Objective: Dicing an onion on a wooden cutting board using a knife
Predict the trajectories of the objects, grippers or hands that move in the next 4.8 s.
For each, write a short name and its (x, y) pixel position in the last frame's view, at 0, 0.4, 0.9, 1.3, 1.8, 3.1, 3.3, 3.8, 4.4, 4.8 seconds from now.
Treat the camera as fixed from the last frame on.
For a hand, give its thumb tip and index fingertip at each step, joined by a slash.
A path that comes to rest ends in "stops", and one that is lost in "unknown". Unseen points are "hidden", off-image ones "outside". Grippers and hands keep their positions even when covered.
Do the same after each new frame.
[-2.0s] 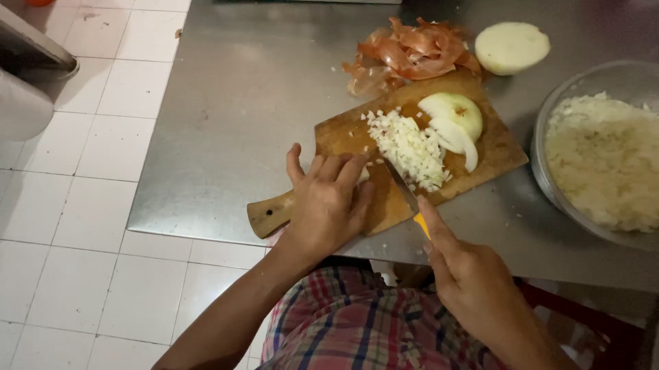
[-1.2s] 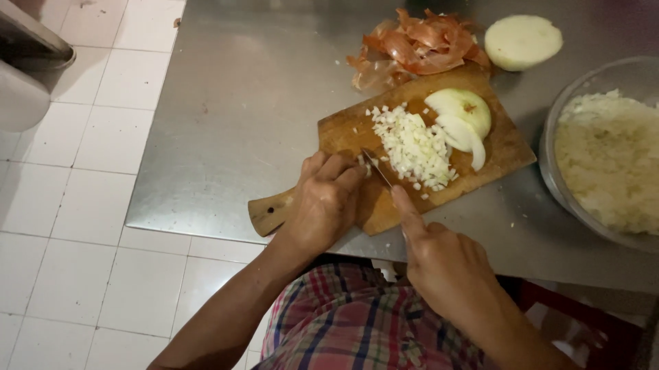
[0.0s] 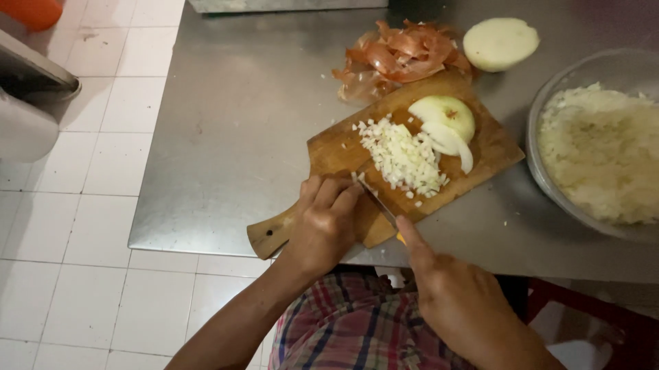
yellow-handled knife: (389, 217) (405, 207) (405, 204) (400, 201) (388, 203) (398, 200) (396, 202) (392, 193) (392, 201) (391, 199)
bunch of onion strips: (356, 179) (357, 181) (357, 185) (361, 179) (362, 176) (371, 179) hidden hidden hidden hidden
left hand: (352, 199)/(361, 187) (367, 192)/(367, 181) (336, 170)/(352, 158) (357, 183)/(360, 172) (358, 190)/(362, 173) (378, 187)/(369, 183) (377, 188)/(368, 192) (384, 189)/(369, 193) (373, 188)/(366, 192) (361, 190)/(369, 177)
right hand: (431, 282)/(403, 217) (428, 254)/(417, 199) (428, 249)/(417, 202) (420, 252)/(414, 201) (410, 262)/(398, 203) (412, 251)/(407, 200) (428, 271)/(408, 209) (417, 249)/(403, 192) (415, 256)/(403, 202) (418, 252)/(403, 197)

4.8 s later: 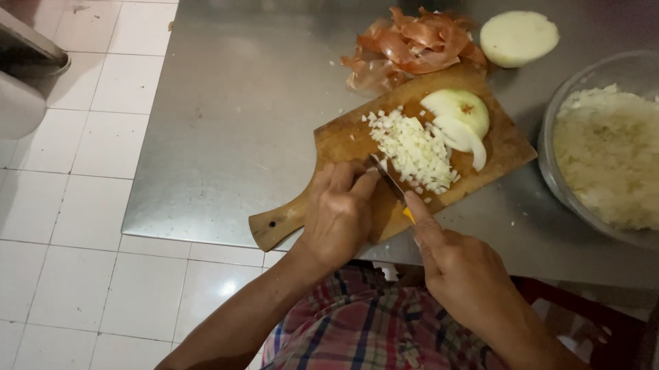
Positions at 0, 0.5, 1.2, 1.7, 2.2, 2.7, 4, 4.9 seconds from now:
yellow-handled knife: (398, 194) (405, 201) (404, 190) (402, 203) (399, 200) (392, 196) (395, 197) (388, 202)
bunch of onion strips: hidden hidden (376, 173) hidden hidden hidden (366, 170) (355, 164)
left hand: (369, 184)/(379, 171) (384, 177)/(381, 170) (372, 178)/(376, 169) (369, 175)/(372, 169) (371, 176)/(372, 167) (370, 175)/(372, 168) (362, 178)/(366, 173) (356, 178)/(361, 177)
right hand: (424, 250)/(411, 193) (425, 260)/(415, 201) (431, 254)/(416, 195) (430, 265)/(415, 210) (445, 272)/(412, 205) (424, 259)/(403, 199) (419, 255)/(408, 198) (411, 259)/(402, 200)

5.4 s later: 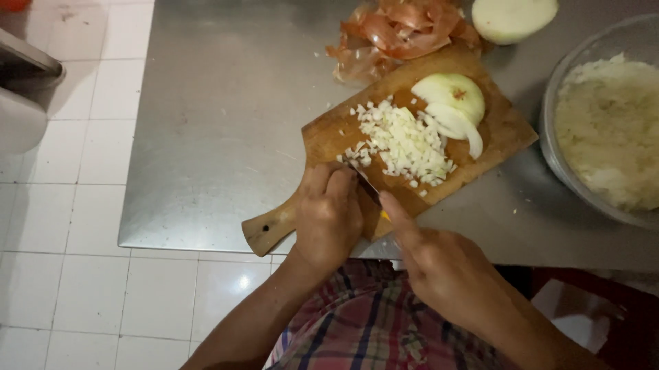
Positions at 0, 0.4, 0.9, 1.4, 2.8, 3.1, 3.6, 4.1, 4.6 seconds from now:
yellow-handled knife: (375, 195) (415, 201) (423, 210) (425, 212) (532, 183) (638, 206) (635, 210) (411, 218) (409, 207)
small onion chunk: hidden hidden hidden (390, 131) (360, 188) (360, 188) (361, 188) (361, 188) (359, 180)
left hand: (339, 178)/(352, 177) (360, 158)/(360, 140) (401, 132)/(413, 122) (379, 138)/(397, 129) (469, 199)/(542, 155) (531, 165)/(627, 115) (563, 51)/(587, 41) (374, 201)/(357, 185) (360, 188)/(362, 177)
right hand: (406, 253)/(387, 193) (441, 254)/(429, 196) (446, 264)/(435, 210) (451, 267)/(434, 219) (554, 236)/(581, 203) (639, 274)/(658, 270) (638, 284)/(653, 242) (433, 271)/(418, 219) (429, 260)/(417, 198)

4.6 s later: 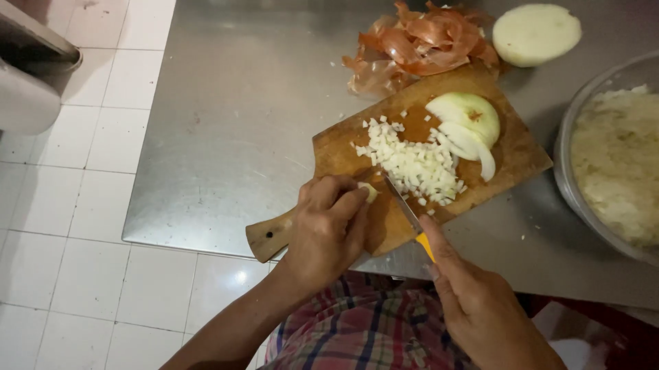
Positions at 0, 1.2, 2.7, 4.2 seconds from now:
yellow-handled knife: (414, 222) (390, 206) (384, 212) (393, 215)
right hand: (431, 277)/(423, 214) (410, 260)/(398, 207) (412, 273)/(393, 212) (416, 278)/(404, 218)

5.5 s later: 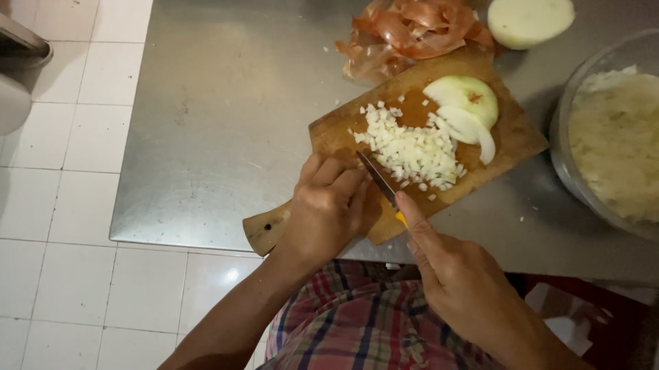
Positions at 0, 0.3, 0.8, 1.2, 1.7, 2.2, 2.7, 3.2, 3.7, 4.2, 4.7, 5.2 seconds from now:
yellow-handled knife: (390, 195) (381, 183) (383, 192) (393, 195) (386, 197) (390, 200) (387, 200) (377, 189) (376, 194) (387, 206) (395, 196) (394, 186)
left hand: (365, 178)/(367, 177) (369, 174)/(367, 187) (368, 176)/(366, 176) (371, 179)/(369, 176) (362, 180)/(362, 177) (367, 181)/(368, 174) (362, 181)/(360, 175) (359, 179)/(362, 173) (354, 180)/(360, 178) (348, 186)/(352, 176) (350, 181)/(355, 171) (343, 162)/(355, 142)
right hand: (414, 254)/(401, 194) (408, 241)/(389, 178) (414, 251)/(397, 186) (427, 255)/(405, 195) (416, 253)/(395, 194) (434, 269)/(403, 203) (414, 257)/(397, 199) (412, 252)/(389, 185) (421, 268)/(389, 201) (411, 258)/(396, 197) (418, 243)/(405, 182) (415, 237)/(404, 173)

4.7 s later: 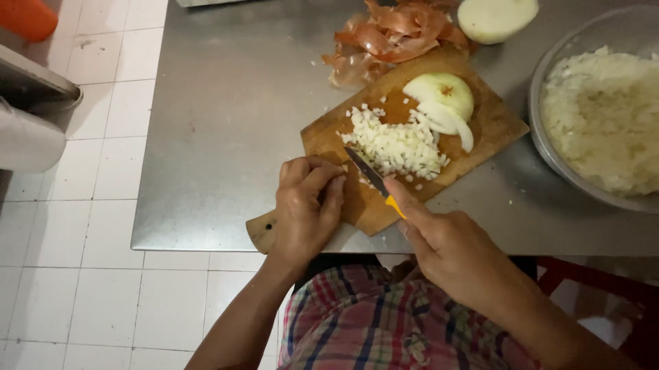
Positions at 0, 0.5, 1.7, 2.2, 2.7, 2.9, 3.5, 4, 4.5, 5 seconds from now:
yellow-handled knife: (381, 188) (379, 179) (405, 166) (407, 169) (414, 169) (431, 158) (431, 178) (436, 178) (374, 186) (394, 175)
pile of diced onion: (395, 145) (399, 146) (395, 147) (393, 144) (409, 141) (409, 141) (409, 141) (409, 141) (399, 145) (393, 140)
left hand: (338, 178)/(342, 167) (329, 160)/(339, 141) (347, 149)/(346, 148) (330, 145)/(339, 135) (356, 154)/(361, 133) (371, 146)/(369, 138) (379, 137)/(369, 141) (357, 133)/(365, 132) (350, 151)/(353, 153) (359, 173)/(354, 174)
right hand: (406, 230)/(389, 175) (403, 225)/(388, 166) (434, 221)/(416, 160) (439, 235)/(419, 166) (442, 229)/(424, 167) (450, 212)/(439, 155) (460, 235)/(445, 178) (459, 229)/(446, 174) (401, 232)/(378, 190) (428, 237)/(404, 179)

